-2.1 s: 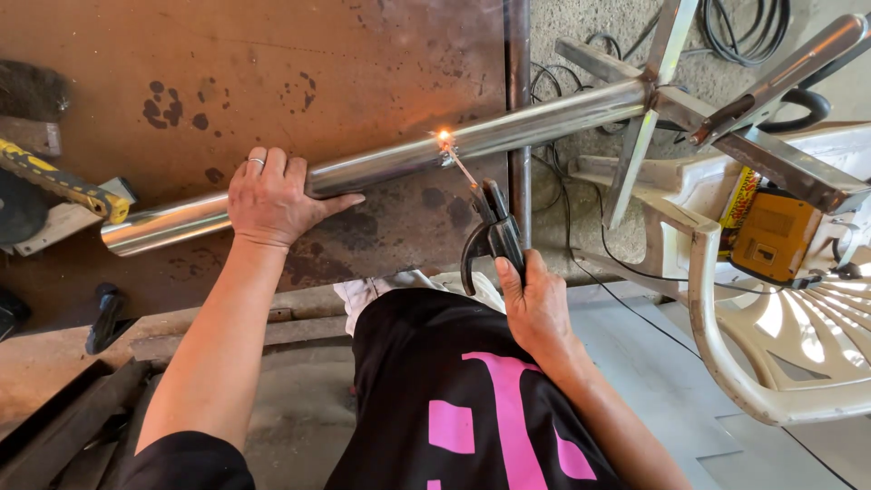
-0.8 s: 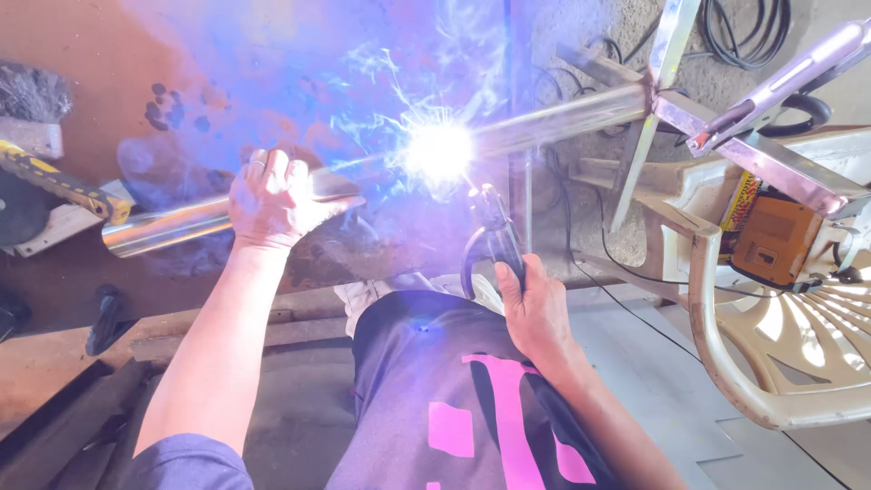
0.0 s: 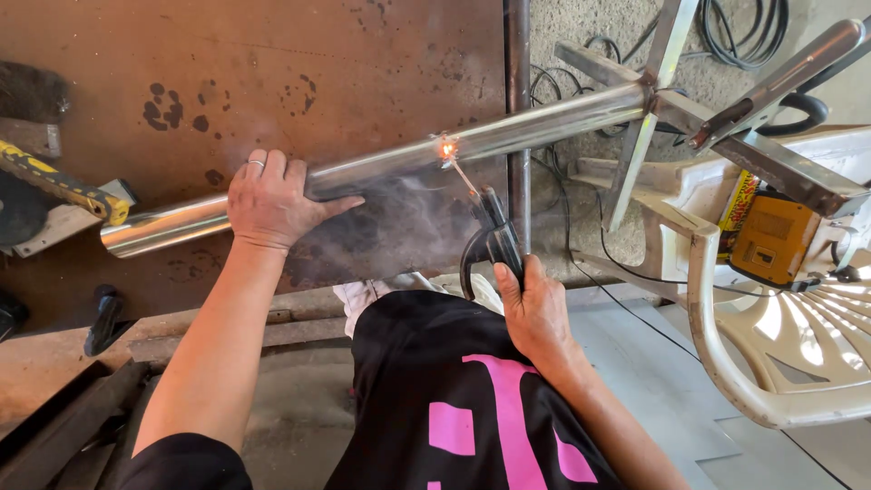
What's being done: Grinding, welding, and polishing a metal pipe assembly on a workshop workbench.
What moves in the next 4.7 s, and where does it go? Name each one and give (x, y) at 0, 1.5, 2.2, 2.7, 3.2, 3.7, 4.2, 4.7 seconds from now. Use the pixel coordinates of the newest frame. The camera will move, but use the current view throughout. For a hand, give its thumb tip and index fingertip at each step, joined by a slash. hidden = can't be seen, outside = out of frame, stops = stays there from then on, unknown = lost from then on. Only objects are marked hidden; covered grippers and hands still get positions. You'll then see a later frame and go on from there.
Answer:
metal welding ground clamp: (773, 91) (773, 90) (773, 88) (772, 83) (770, 78) (770, 70) (771, 65) (769, 61)

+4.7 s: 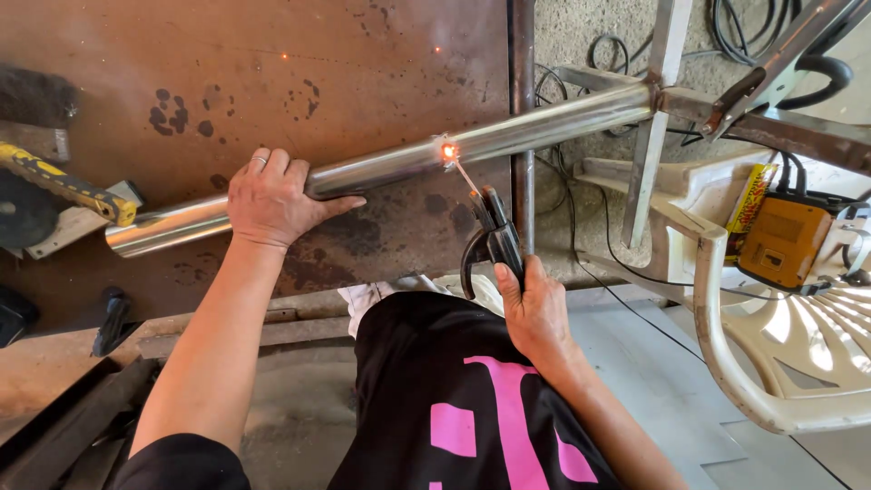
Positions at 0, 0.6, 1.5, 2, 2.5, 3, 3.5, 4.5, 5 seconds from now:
metal welding ground clamp: (776, 63) (769, 53) (763, 39) (767, 39) (753, 24) (730, 20) (730, 18) stops

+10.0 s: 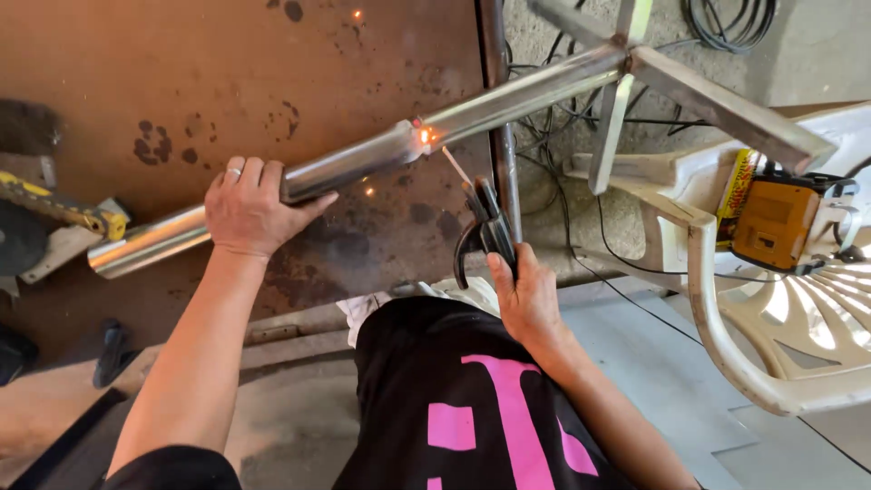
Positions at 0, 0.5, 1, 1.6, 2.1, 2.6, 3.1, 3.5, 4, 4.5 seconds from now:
steel pipe assembly with cross base: (452, 125) (459, 145) stops

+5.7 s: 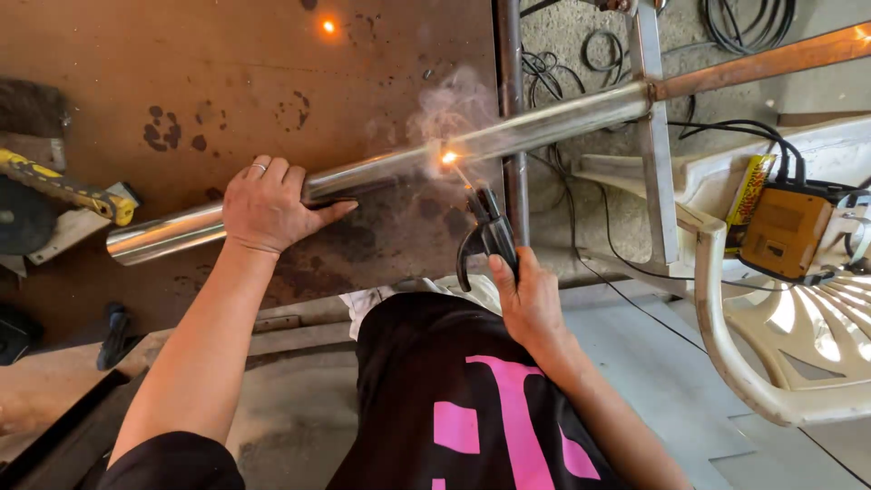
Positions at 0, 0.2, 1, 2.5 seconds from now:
steel pipe assembly with cross base: (471, 147) (471, 146) (473, 147) (436, 84)
black welding electrode holder: (495, 235) (496, 234) (496, 235) (593, 289)
metal welding ground clamp: (616, 5) (618, 4) (622, 3) (583, 74)
left hand: (352, 204)/(295, 186) (351, 206)/(296, 185) (350, 204)/(297, 183) (325, 156)/(274, 123)
right hand: (493, 259)/(507, 262) (493, 258)/(508, 260) (493, 258)/(510, 266) (580, 304)/(575, 318)

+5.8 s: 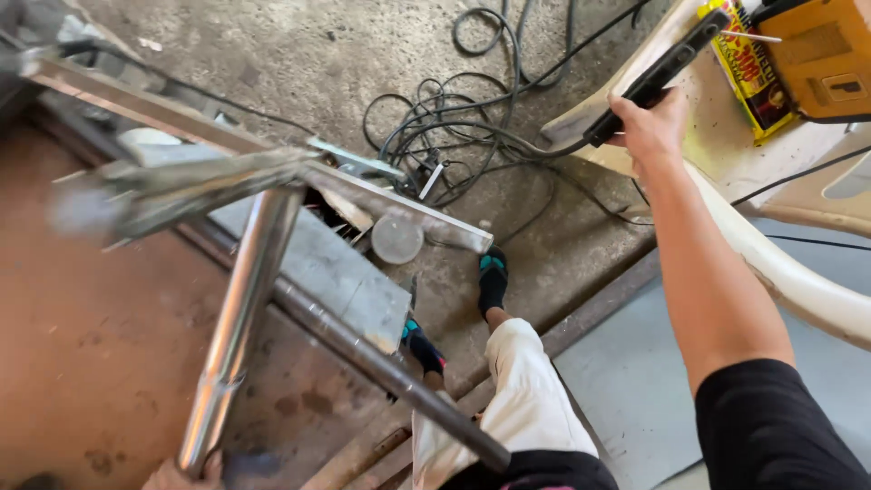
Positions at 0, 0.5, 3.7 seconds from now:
steel pipe assembly with cross base: hidden (240, 324) (233, 391)
black welding electrode holder: (656, 79) (690, 244) (409, 337)
metal welding ground clamp: hidden (350, 196) (338, 182)
right hand: (615, 92)/(641, 87) (630, 277)/(660, 263) (375, 222)/(388, 190)

